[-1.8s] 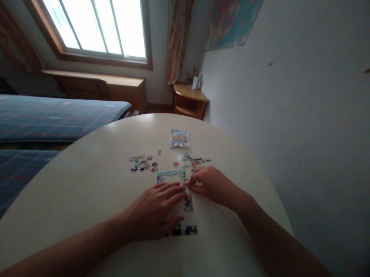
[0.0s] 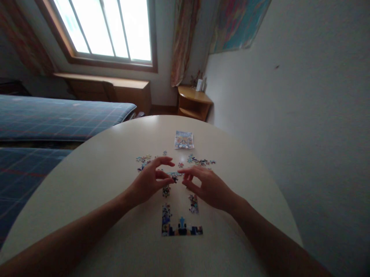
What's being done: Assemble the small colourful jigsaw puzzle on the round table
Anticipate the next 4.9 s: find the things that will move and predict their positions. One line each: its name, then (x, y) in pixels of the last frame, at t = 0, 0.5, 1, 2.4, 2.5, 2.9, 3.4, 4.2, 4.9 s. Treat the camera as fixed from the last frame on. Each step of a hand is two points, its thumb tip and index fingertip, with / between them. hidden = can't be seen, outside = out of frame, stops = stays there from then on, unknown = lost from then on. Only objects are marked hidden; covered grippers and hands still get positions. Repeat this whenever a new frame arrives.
small dark multicoloured jigsaw piece: (175, 178) (180, 179) (186, 187) (192, 189) stops
left hand: (174, 179)/(171, 162) (178, 181)/(175, 167) (180, 186)/(178, 175) (187, 236)/(197, 207) (187, 235)/(197, 206) (188, 238)/(195, 206) (189, 238)/(196, 205) stops
right hand: (184, 183)/(177, 173) (181, 184)/(180, 181) (189, 188)/(182, 183) (194, 190)/(191, 190) (194, 189)/(192, 189) (193, 189)/(193, 188) (194, 187)/(189, 184) (194, 184)/(191, 185) (194, 185)/(193, 185)

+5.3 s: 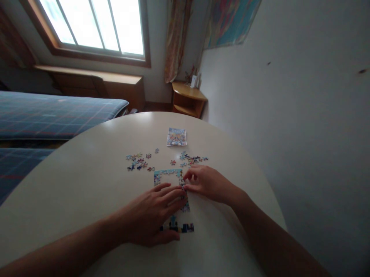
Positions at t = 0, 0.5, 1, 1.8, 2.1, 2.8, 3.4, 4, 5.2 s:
left hand: (181, 239)/(188, 203) (180, 239)/(189, 203) (181, 235)/(190, 201) (181, 236)/(189, 201) (180, 235)/(189, 204) (178, 254)/(192, 229) (154, 193)/(165, 174) (133, 165)/(135, 156) (150, 170)/(151, 170)
right hand: (185, 187)/(185, 182) (184, 186)/(184, 181) (184, 185)/(185, 179) (184, 184)/(179, 182) (185, 183)/(179, 183) (186, 184)/(179, 184) (180, 192)/(176, 184) (191, 169)/(186, 159) (195, 161)/(190, 157)

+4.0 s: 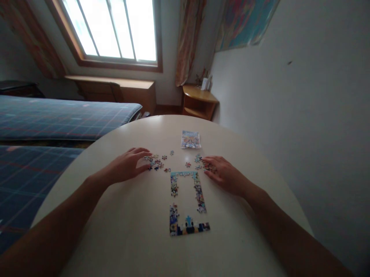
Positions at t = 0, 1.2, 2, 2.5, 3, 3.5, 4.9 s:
small colourful jigsaw edge piece: hidden (165, 168) (174, 175) (174, 191) (174, 198) stops
left hand: (151, 165)/(152, 157) (166, 171)/(167, 171) (176, 174)/(174, 174) (177, 191)/(174, 197) (170, 215)/(173, 176) (169, 215)/(172, 177) (171, 210)/(171, 176)
right hand: (206, 172)/(200, 162) (210, 165)/(204, 160) (189, 181)/(186, 168) (181, 190)/(176, 191) (175, 199)/(173, 200) (174, 200)/(173, 201) (176, 197)/(173, 199)

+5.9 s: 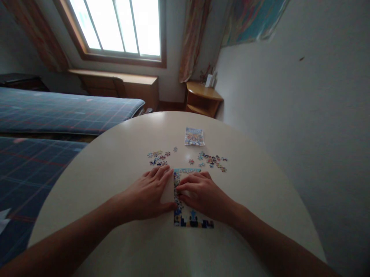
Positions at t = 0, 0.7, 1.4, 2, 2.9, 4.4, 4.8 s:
left hand: (175, 205)/(175, 173) (175, 190)/(173, 171) (174, 190)/(174, 169) (174, 188)/(175, 169) (178, 191)/(183, 185) (175, 186)/(182, 179) (179, 219)/(188, 174)
right hand: (180, 197)/(176, 193) (180, 198)/(177, 197) (183, 210)/(178, 198) (184, 212)/(179, 204) (184, 205)/(180, 203) (193, 217)/(189, 193) (206, 192)/(201, 174)

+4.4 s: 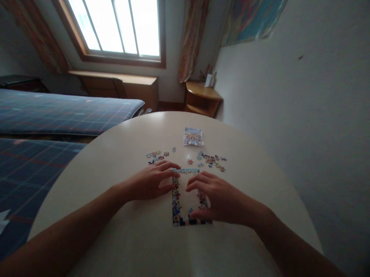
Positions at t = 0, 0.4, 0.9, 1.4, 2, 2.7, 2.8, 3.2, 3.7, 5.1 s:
left hand: (173, 186)/(180, 179) (176, 220)/(186, 174) (177, 219)/(187, 173) (178, 213)/(187, 175) (180, 209)/(189, 174) (179, 212)/(188, 174) (179, 215)/(188, 174) unknown
right hand: (191, 218)/(187, 194) (204, 193)/(199, 174) (202, 197)/(196, 176) (203, 197)/(196, 176) (203, 197)/(198, 178) (208, 217)/(192, 179) (208, 223)/(190, 180) (208, 222)/(191, 179) (215, 175)/(211, 159) (229, 158)/(222, 154)

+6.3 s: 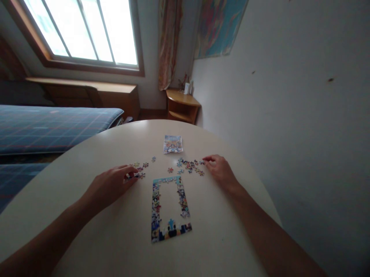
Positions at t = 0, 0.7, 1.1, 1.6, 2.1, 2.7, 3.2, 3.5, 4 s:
small dark blue jigsaw piece: hidden hidden hidden hidden hidden hidden (140, 172) (140, 172) (155, 178)
left hand: (136, 176)/(137, 174) (137, 176)/(137, 174) (136, 176)/(137, 174) (122, 173)/(122, 172) (117, 172)/(119, 175) (130, 172)/(130, 170) (140, 170)/(141, 170) (141, 170)/(141, 170) (154, 176)/(153, 177)
right hand: (205, 162)/(202, 161) (195, 163)/(193, 159) (198, 160)/(197, 159) (209, 163)/(209, 166) (205, 165)/(207, 165) (199, 166)/(199, 163) (199, 164)/(199, 161) (198, 164)/(198, 161) (181, 176)/(180, 176)

